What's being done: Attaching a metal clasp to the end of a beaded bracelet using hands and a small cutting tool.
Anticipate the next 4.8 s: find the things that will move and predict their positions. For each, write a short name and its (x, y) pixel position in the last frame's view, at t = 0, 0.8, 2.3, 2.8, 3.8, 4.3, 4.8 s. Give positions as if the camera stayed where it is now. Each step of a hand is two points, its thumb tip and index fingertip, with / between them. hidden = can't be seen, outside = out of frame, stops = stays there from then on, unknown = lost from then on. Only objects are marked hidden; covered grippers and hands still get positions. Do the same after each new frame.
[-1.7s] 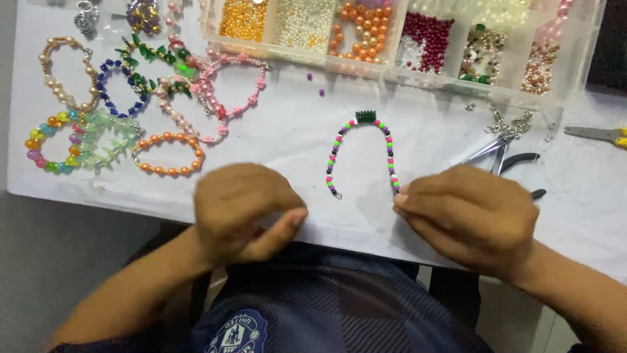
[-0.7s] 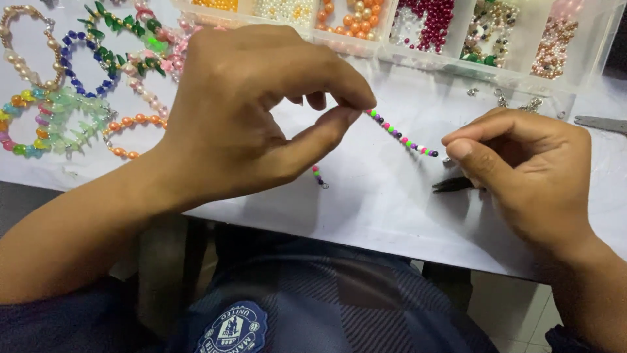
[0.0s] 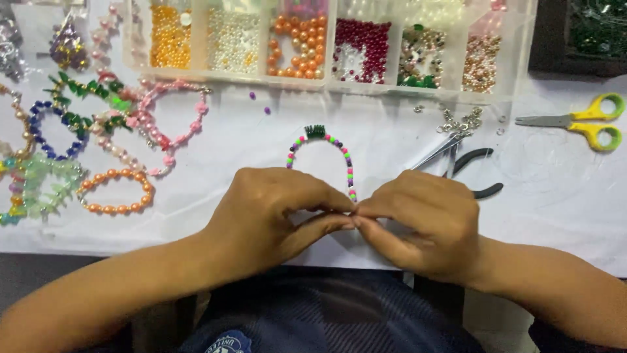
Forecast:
neon multicolored beaded bracelet strand: (321, 152) (360, 195) (364, 196) (364, 194) (360, 178) (359, 170) (357, 166)
left hand: (353, 226)/(352, 212) (372, 129)/(367, 151) (400, 126)/(398, 142) (403, 137)/(393, 150) (381, 152)/(385, 135) (355, 151)/(356, 162) (353, 155)/(355, 153)
right hand: (355, 217)/(360, 213) (349, 222)/(352, 221) (357, 226)/(356, 225) (355, 224)/(359, 227) (356, 226)/(355, 226) (356, 212)/(359, 210) (371, 185)/(373, 189)

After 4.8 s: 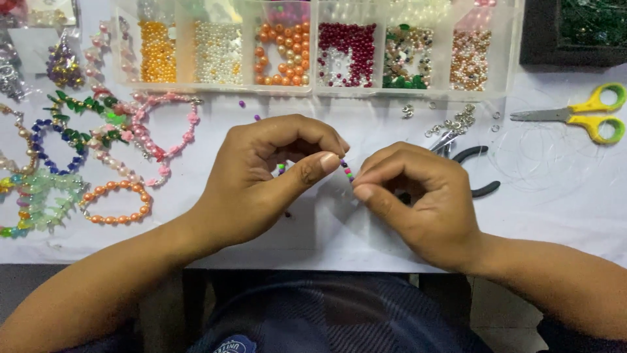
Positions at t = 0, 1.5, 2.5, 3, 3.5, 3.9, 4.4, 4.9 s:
neon multicolored beaded bracelet strand: (345, 169) (312, 197) (311, 180) (308, 178) (307, 177) stops
silver nail clipper: (441, 145) hidden (424, 159) (445, 161) (403, 115) (382, 129) (380, 140) (375, 159)
small silver metal clasp: (344, 150) (342, 169) (334, 149) (333, 150) (330, 154) stops
left hand: (336, 159)/(339, 157) (339, 175)/(351, 165) (325, 151)/(329, 156) (324, 152)/(329, 153) (318, 148)/(327, 150) (313, 149)/(323, 153) (311, 151)/(324, 154) (317, 151)/(324, 154)
right hand: (358, 187)/(361, 191) (341, 169)/(346, 161) (453, 176)/(441, 180) (473, 175)/(472, 170) (424, 148)/(456, 121) (389, 171)/(431, 92) (387, 184)/(439, 108) (374, 194)/(444, 140)

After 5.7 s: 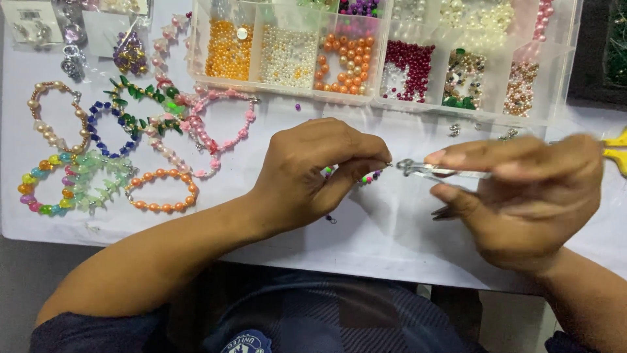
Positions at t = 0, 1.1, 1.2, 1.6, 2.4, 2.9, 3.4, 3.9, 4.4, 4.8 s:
neon multicolored beaded bracelet strand: (363, 179) (332, 169) (333, 167) (343, 197) (332, 210) (332, 211) (331, 212) stops
silver nail clipper: (443, 172) (476, 141) (471, 147) (461, 147) (446, 161) (448, 163) (446, 170) (483, 146) (506, 185) (464, 184)
left hand: (378, 157)/(387, 159) (386, 165)/(389, 164) (386, 165)/(390, 164) (386, 160)/(390, 157) (387, 161)/(391, 159) (386, 162)/(393, 158) (388, 161)/(394, 160) (388, 162)/(392, 160) (387, 161)/(391, 157) (391, 173)/(394, 168)
right hand: (434, 195)/(504, 168) (483, 178)/(428, 145) (472, 190)/(442, 148) (456, 196)/(533, 127) (428, 189)/(521, 145) (420, 196)/(527, 150) (425, 185)/(507, 158) (464, 149)/(547, 135) (453, 154)/(443, 150) (405, 170)/(409, 166)

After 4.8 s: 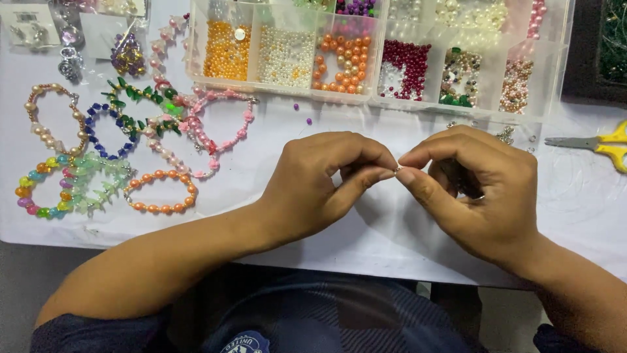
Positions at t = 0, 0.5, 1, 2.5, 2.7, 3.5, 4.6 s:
neon multicolored beaded bracelet strand: (331, 216) (332, 217) (331, 215) (366, 146) (366, 147) hidden hidden
silver nail clipper: (460, 181) (458, 179) (434, 201) (434, 192) stops
small silver metal clasp: (397, 171) (398, 166) (396, 161) (400, 180) (401, 181) (397, 181) (400, 187)
left hand: (389, 172)/(391, 167) (390, 166)/(397, 161) (385, 162)/(390, 162) (391, 176)/(396, 172) (391, 176)/(399, 173) (391, 175)/(398, 173) (392, 183)/(399, 183)
right hand: (402, 169)/(406, 165) (407, 165)/(406, 168) (393, 217)/(411, 174) (396, 190)/(409, 179) (396, 187)/(410, 173) (392, 189)/(407, 175) (390, 198)/(411, 190)

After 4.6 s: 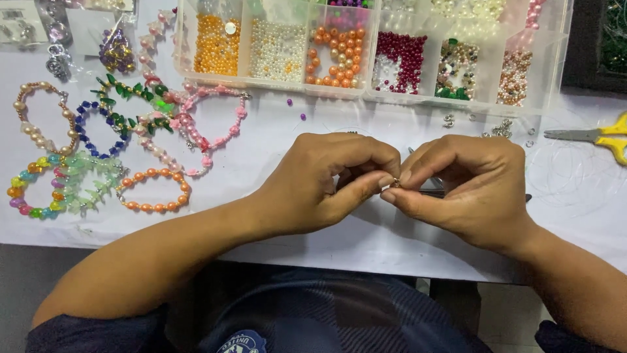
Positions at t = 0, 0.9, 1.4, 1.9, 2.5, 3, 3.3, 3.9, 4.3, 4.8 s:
small silver metal clasp: (396, 182) (393, 171) (393, 174) (393, 175) (394, 174) (395, 174) (395, 174) (394, 174) (394, 167) hidden
left hand: (387, 179)/(395, 179) (381, 167)/(386, 170) (381, 171)/(389, 170) (381, 171)/(386, 170) (383, 167)/(387, 167) (384, 170)/(389, 166) (384, 168)/(387, 166) (383, 170)/(389, 167) (380, 161)/(384, 162) (386, 169)/(389, 169)
right hand: (386, 194)/(407, 186) (386, 180)/(405, 171) (389, 188)/(404, 175) (385, 185)/(405, 175) (391, 187)/(406, 175) (390, 188)/(407, 177) (391, 187)/(407, 177) (392, 183)/(409, 176) (405, 171)/(424, 163) (393, 172)/(400, 173)

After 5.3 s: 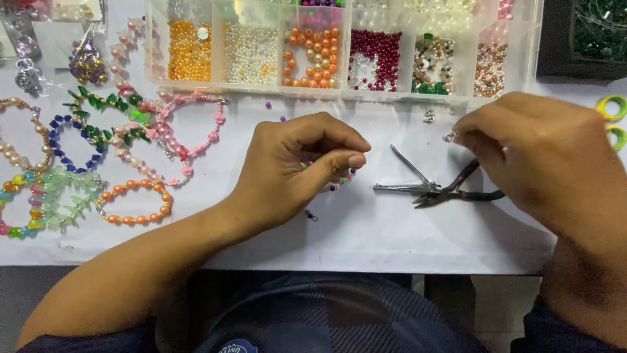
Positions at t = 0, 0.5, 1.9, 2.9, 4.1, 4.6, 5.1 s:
neon multicolored beaded bracelet strand: (336, 183) (307, 214) (340, 149) (352, 160) (307, 164) (309, 170) (315, 180)
small silver metal clasp: (450, 137) hidden (331, 118) (352, 140) (356, 155) hidden hidden
left hand: (361, 157)/(364, 153) (369, 171)/(385, 147) (330, 129)/(328, 120) (347, 146)/(341, 145) (353, 157)/(348, 156) (350, 159)/(341, 158) (360, 162)/(367, 156)
right hand: (463, 134)/(462, 135) (384, 152)/(405, 164) (355, 172)/(359, 167) (370, 170)/(381, 175) (360, 169)/(362, 147) (377, 153)/(380, 149) (383, 148)/(386, 144)

